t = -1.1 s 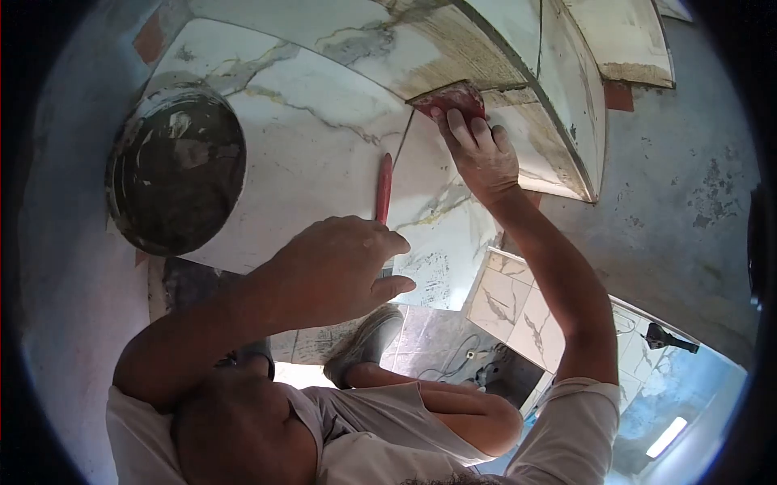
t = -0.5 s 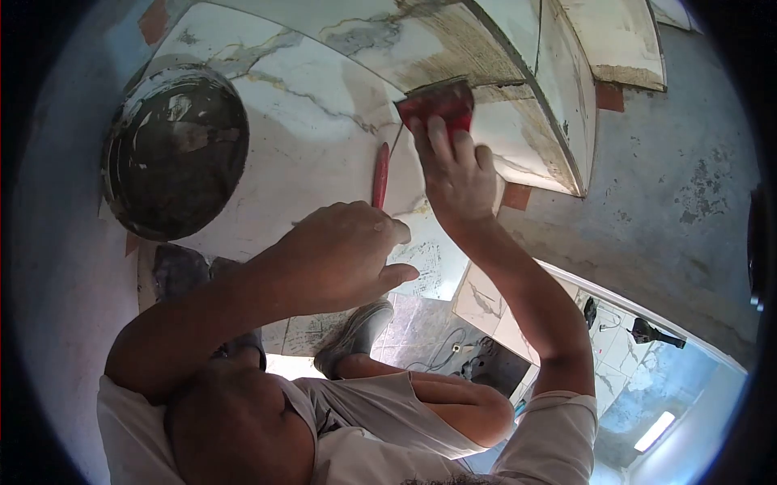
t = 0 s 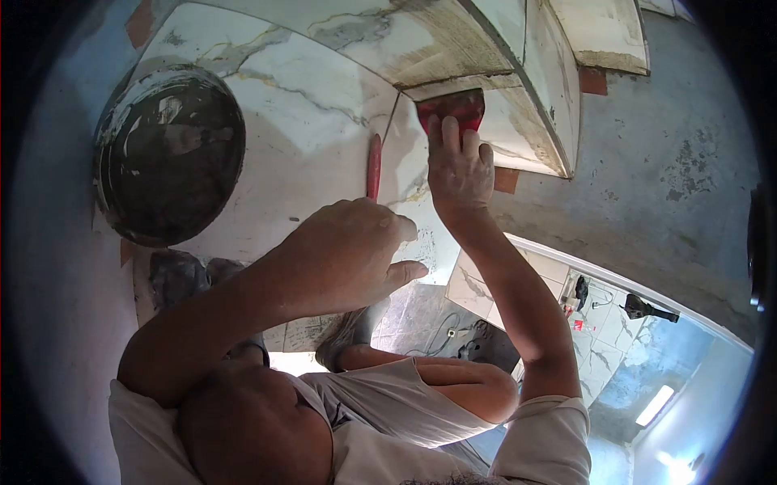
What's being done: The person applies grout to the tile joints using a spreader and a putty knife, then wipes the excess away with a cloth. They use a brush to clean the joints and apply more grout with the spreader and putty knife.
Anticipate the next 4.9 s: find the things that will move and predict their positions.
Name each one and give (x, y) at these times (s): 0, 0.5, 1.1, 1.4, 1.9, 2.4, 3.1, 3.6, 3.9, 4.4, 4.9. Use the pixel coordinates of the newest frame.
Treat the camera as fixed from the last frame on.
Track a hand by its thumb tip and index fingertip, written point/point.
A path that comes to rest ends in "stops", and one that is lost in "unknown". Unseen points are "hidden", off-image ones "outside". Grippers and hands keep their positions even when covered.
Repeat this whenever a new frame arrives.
red grout spreader: (452, 112) (474, 137) (460, 107) (480, 130) (442, 88) (484, 128) (406, 124) (198, 158) (222, 113) (321, 69) (396, 114)
left hand: (413, 273)/(397, 242) (398, 264)/(376, 245) (414, 268)/(386, 250) (415, 259)/(392, 244) (472, 108)/(443, 91) (501, 154)/(469, 117) (121, 200)/(113, 222) (111, 213)/(107, 226) (114, 208)/(108, 224) (186, 125)/(182, 118) (184, 128)/(192, 116)
right hand: (439, 144)/(435, 113) (463, 165)/(460, 130) (446, 146)/(449, 112) (465, 162)/(465, 130) (432, 148)/(432, 132) (453, 167)/(456, 145) (456, 122)/(433, 94) (191, 134)/(210, 131) (200, 92)/(223, 89) (328, 30)/(332, 33) (420, 82)/(416, 91)

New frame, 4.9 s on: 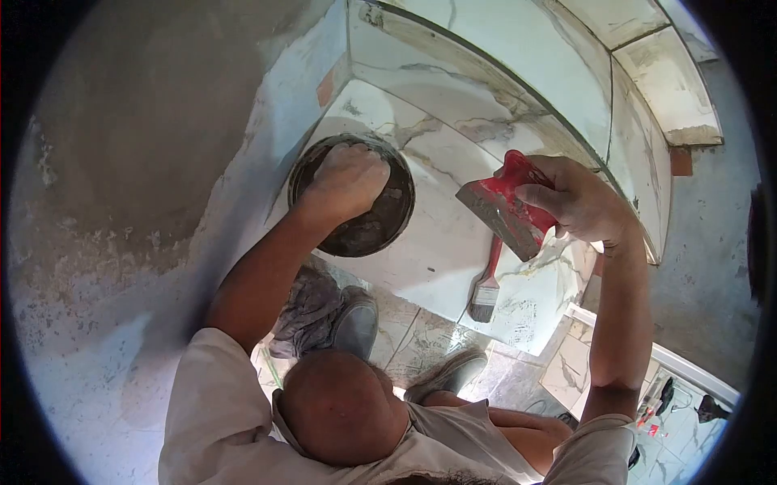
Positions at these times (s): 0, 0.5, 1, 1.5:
red grout spreader: (510, 206) (499, 202) (326, 207) (372, 214)
left hand: (364, 181)/(369, 174) (351, 166)/(347, 161) (309, 241)/(316, 250) (314, 233)/(320, 236)
right hand: (525, 187)/(524, 191) (517, 193)/(512, 191) (346, 198)/(350, 194) (356, 208)/(367, 206)

